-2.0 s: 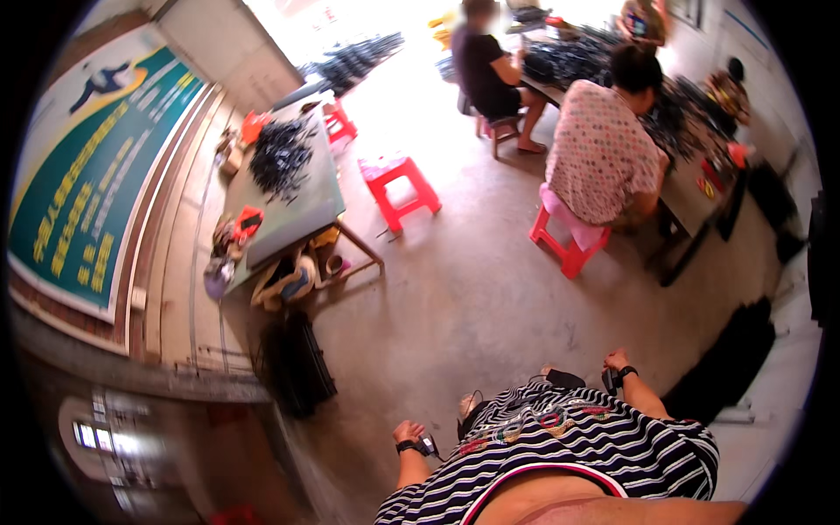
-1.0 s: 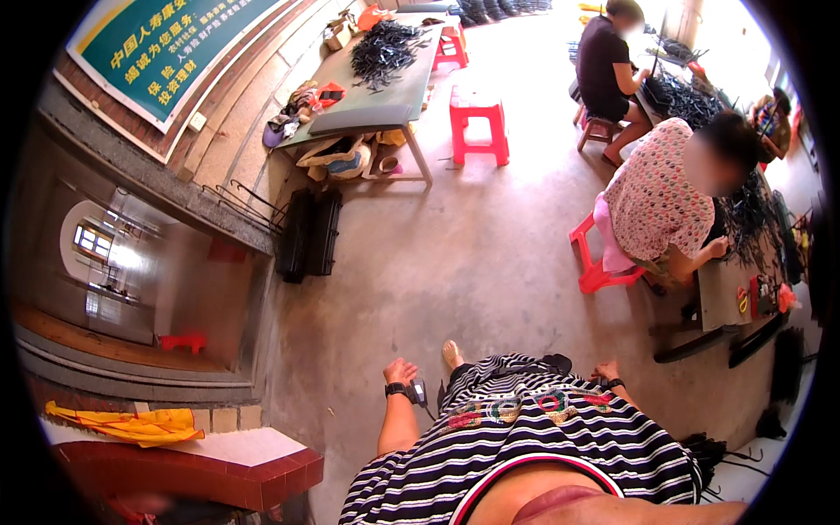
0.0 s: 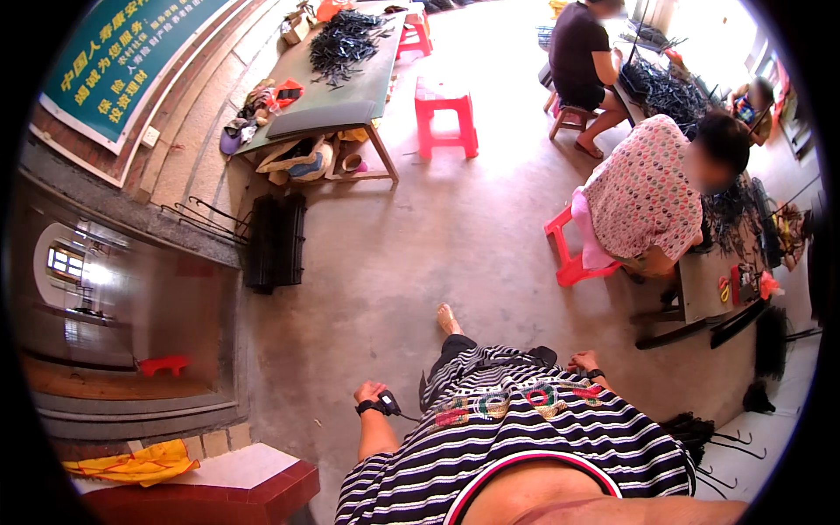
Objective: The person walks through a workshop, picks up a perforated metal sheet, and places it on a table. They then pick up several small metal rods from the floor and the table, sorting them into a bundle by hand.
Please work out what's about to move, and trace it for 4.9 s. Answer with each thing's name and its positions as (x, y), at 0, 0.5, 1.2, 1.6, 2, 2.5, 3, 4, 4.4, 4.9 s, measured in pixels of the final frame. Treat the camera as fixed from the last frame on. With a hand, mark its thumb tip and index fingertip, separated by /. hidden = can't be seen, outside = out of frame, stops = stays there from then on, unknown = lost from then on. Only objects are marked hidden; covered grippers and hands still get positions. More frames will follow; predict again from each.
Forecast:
left hand: (370, 382)/(369, 382) (342, 307)/(341, 311) (318, 135)/(321, 133) (314, 73)/(316, 68) (319, 49)/(321, 44) (342, 34)/(345, 29) (402, 1)/outside (374, 33)/(382, 31) (379, 46)/(385, 42) (381, 37)/(387, 33)
right hand: (571, 357)/(571, 357) (566, 303)/(566, 304) (545, 181)/(549, 187) (404, 80)/(393, 72) (350, 71)/(337, 56) (359, 58)/(351, 40) (393, 42)/(395, 24) (474, 44)/(483, 35) (494, 48)/(501, 42) (497, 45)/(502, 38)

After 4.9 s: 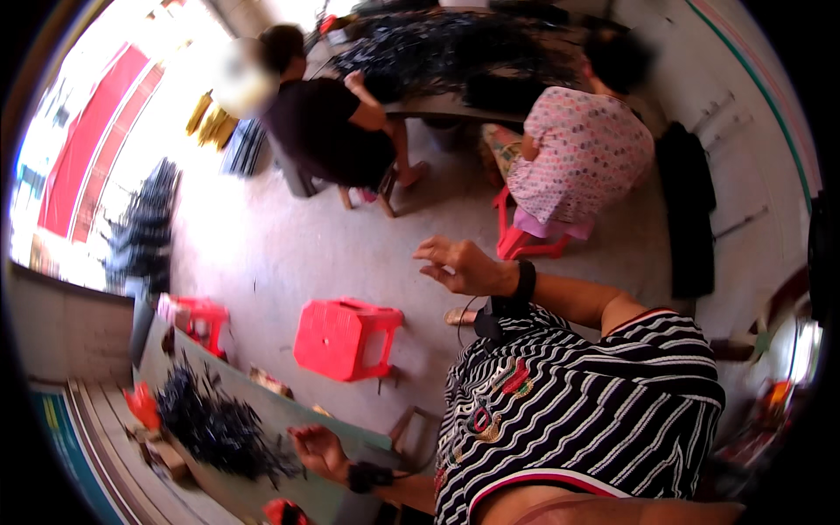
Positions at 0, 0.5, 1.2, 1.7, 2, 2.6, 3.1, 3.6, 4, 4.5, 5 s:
left hand: (292, 437)/(290, 429) (284, 410)/(280, 406) (294, 412)/(289, 406) (311, 333)/(310, 327) (327, 316)/(328, 314) (241, 312)/(244, 299) (219, 368)/(214, 357) (304, 478)/(300, 476) outside/(342, 524) (482, 512)/(487, 507) (534, 497)/(537, 495)
right hand: (427, 273)/(420, 258) (401, 290)/(388, 281) (348, 289)/(344, 298) (377, 261)/(372, 264) (413, 272)/(408, 273) (395, 292)/(382, 286) (317, 387)/(317, 388) (329, 404)/(335, 408) (333, 425)/(340, 427) (384, 400)/(389, 395) (373, 487)/(379, 485)

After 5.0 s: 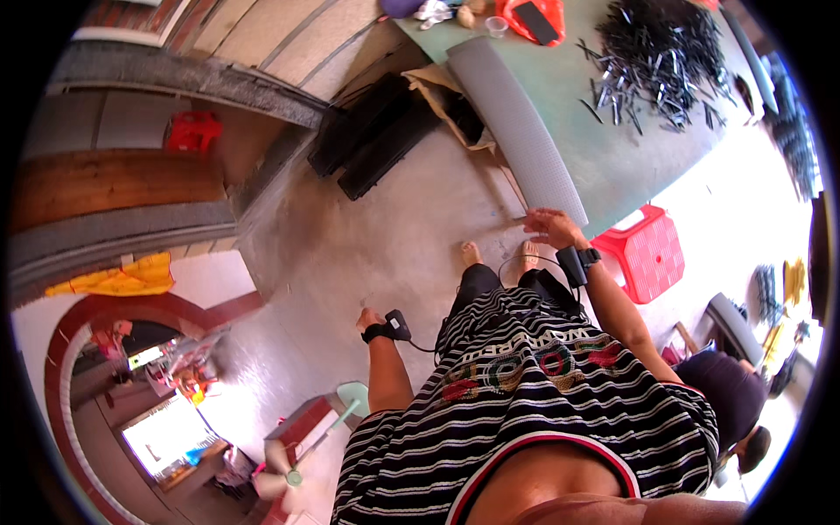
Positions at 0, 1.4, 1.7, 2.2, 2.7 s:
left hand: (378, 314)/(377, 317) (300, 298)/(305, 300) (282, 267)/(285, 268) (266, 243)/(268, 244) (272, 258)/(272, 261)
right hand: (536, 214)/(527, 213) (291, 98)/(298, 91) (289, 87)/(299, 81) (285, 88)/(297, 83) (306, 120)/(321, 132)

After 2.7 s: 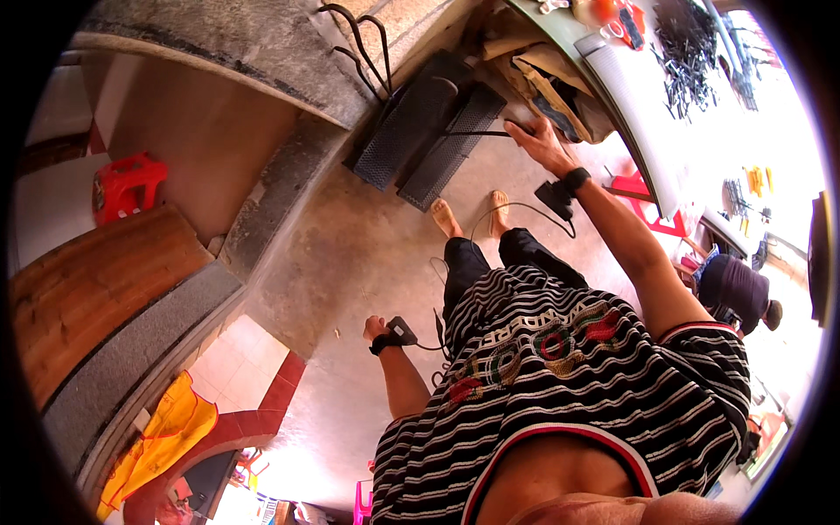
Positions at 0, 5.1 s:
black perforated metal tray with hooked rod: (453, 147) (666, 126)
left hand: (372, 316)/(372, 320) (657, 153)/(644, 157)

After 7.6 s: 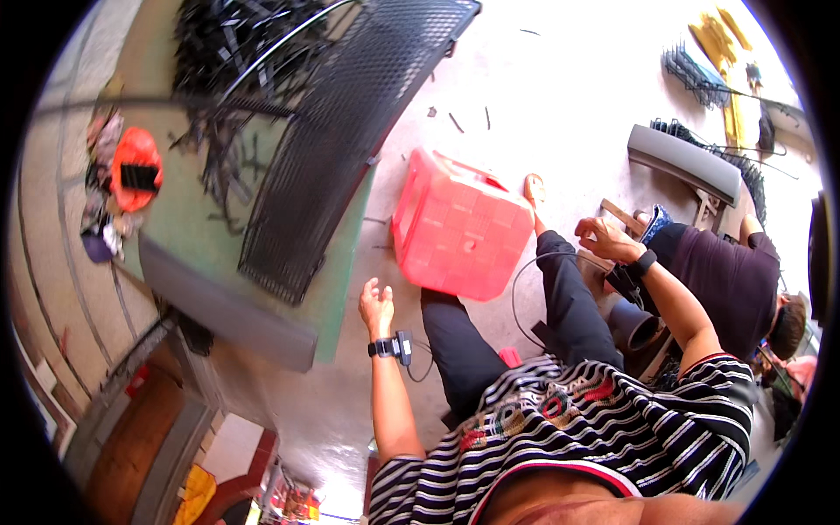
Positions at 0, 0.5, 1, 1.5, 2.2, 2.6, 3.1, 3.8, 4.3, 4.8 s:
bundle of small black rods: (529, 30) (529, 30) (529, 30) (529, 30) (529, 30) (529, 30) (529, 30) (525, 28) (477, 109) (476, 118)
left hand: (388, 288)/(375, 277) (457, 219)/(406, 184) (453, 225)/(398, 195) (460, 220)/(402, 190) (495, 113)/(455, 131) (547, 61)/(531, 85) (556, 57)/(542, 73) (550, 74)/(541, 82) (541, 101)/(533, 109) (541, 111)/(534, 120)
right hand: (586, 243)/(582, 237) (559, 156)/(560, 149) (579, 122)/(578, 116) (610, 79)/(607, 74) outside (556, 6)/(549, 2) (552, 27)/(548, 21) (525, 31)/(525, 27) (477, 110)/(483, 109) (482, 118)/(455, 121)

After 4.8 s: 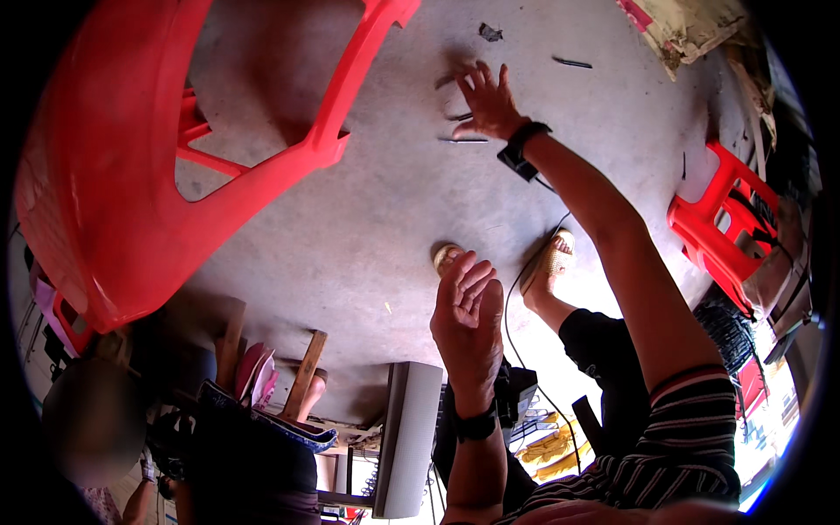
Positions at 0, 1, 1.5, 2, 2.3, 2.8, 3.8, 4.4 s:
red plastic stool: (151, 151) (151, 151) (151, 151) (151, 151) (151, 151) (151, 151) (134, 57) (260, 94)
bundle of small black rods: (461, 115) (547, 88) (557, 76) (544, 343) outside hidden hidden (40, 296)
left hand: (501, 282)/(474, 254) (516, 266)/(493, 241) (522, 265)/(495, 236) (523, 365)/(522, 303) outside/(514, 486) unknown
right hand: (459, 126)/(461, 74) (551, 99)/(550, 86) (561, 87)/(563, 82) (536, 374)/(536, 351) outside unknown

